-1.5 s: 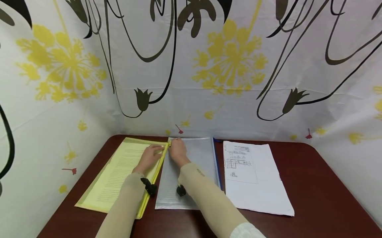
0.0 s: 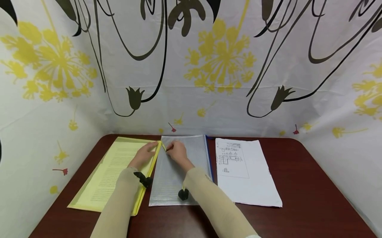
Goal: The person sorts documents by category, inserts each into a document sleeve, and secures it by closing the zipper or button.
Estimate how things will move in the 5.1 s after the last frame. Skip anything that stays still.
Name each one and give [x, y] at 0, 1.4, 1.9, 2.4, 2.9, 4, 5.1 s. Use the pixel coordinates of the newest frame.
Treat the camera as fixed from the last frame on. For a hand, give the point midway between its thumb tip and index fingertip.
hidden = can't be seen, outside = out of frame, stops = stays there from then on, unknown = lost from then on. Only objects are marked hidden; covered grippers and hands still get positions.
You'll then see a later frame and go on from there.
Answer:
yellow zipper pull cord: [164, 147] [163, 153] [163, 155] [162, 157] [161, 158] [160, 163] [158, 170]
right hand: [171, 151] [169, 157] [169, 158] [168, 160] [168, 162] [167, 167] [165, 174]

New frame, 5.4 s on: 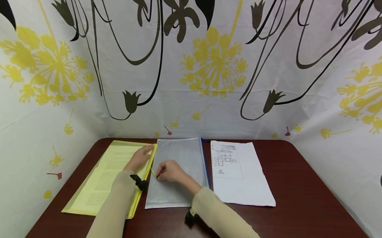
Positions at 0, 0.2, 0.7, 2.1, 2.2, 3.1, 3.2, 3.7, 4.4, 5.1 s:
yellow zipper pull cord: [154, 174] [154, 175] [153, 179] [149, 194] [149, 195] [144, 204] [144, 206] [142, 213] [138, 226] [136, 226]
right hand: [161, 178] [161, 179] [161, 182] [158, 197] [158, 198] [154, 211] [153, 212] [151, 220] [146, 234] [143, 233]

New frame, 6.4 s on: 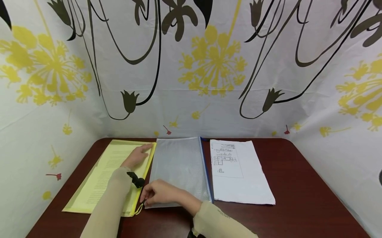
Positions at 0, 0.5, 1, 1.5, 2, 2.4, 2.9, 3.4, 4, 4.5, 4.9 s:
left hand: [153, 149] [147, 144] [141, 134] [144, 134] [150, 138] [158, 141] [164, 145] [172, 151] [180, 157] [190, 159] [198, 160]
right hand: [147, 204] [148, 200] [147, 199] [149, 196] [156, 191] [164, 185] [177, 177] [186, 172] [201, 166] [216, 160] [230, 158]

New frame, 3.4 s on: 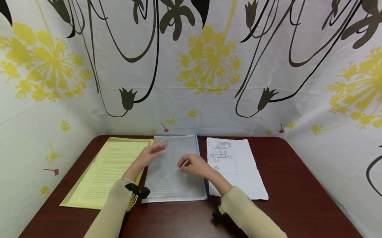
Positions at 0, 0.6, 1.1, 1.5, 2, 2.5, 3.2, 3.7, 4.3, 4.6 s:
left hand: [169, 148] [177, 153] [186, 155] [194, 157] [201, 158] [205, 160] [206, 165] stops
right hand: [183, 168] [197, 162] [211, 157] [226, 155] [243, 155] [252, 157] [258, 160] [259, 162] [260, 165] [259, 167]

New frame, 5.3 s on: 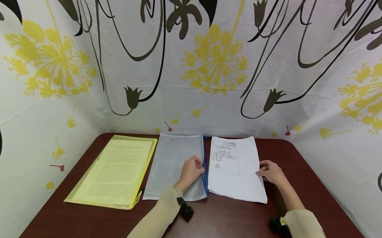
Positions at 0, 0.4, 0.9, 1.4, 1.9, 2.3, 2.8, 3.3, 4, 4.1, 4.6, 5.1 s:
white paper document with diagram: [235, 168] [237, 165] [239, 159] [240, 158] [237, 161] [237, 164] [241, 167] [241, 166] [233, 160] [232, 160] [229, 160] [224, 160]
right hand: [262, 169] [262, 164] [266, 161] [266, 158] [262, 158] [263, 160] [267, 164] [266, 163] [259, 159] [259, 159] [256, 157] [252, 157]

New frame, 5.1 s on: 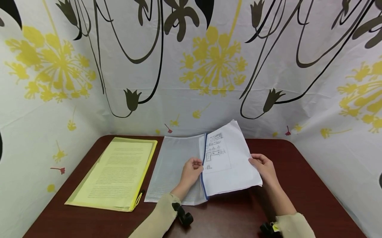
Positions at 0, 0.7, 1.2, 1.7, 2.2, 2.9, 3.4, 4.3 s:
white paper document with diagram: [224, 161] [216, 163] [215, 164] [214, 164] [210, 164] [203, 165] [199, 166] [190, 169]
right hand: [252, 157] [243, 161] [243, 155] [243, 157] [238, 157] [231, 158] [227, 159] [218, 161]

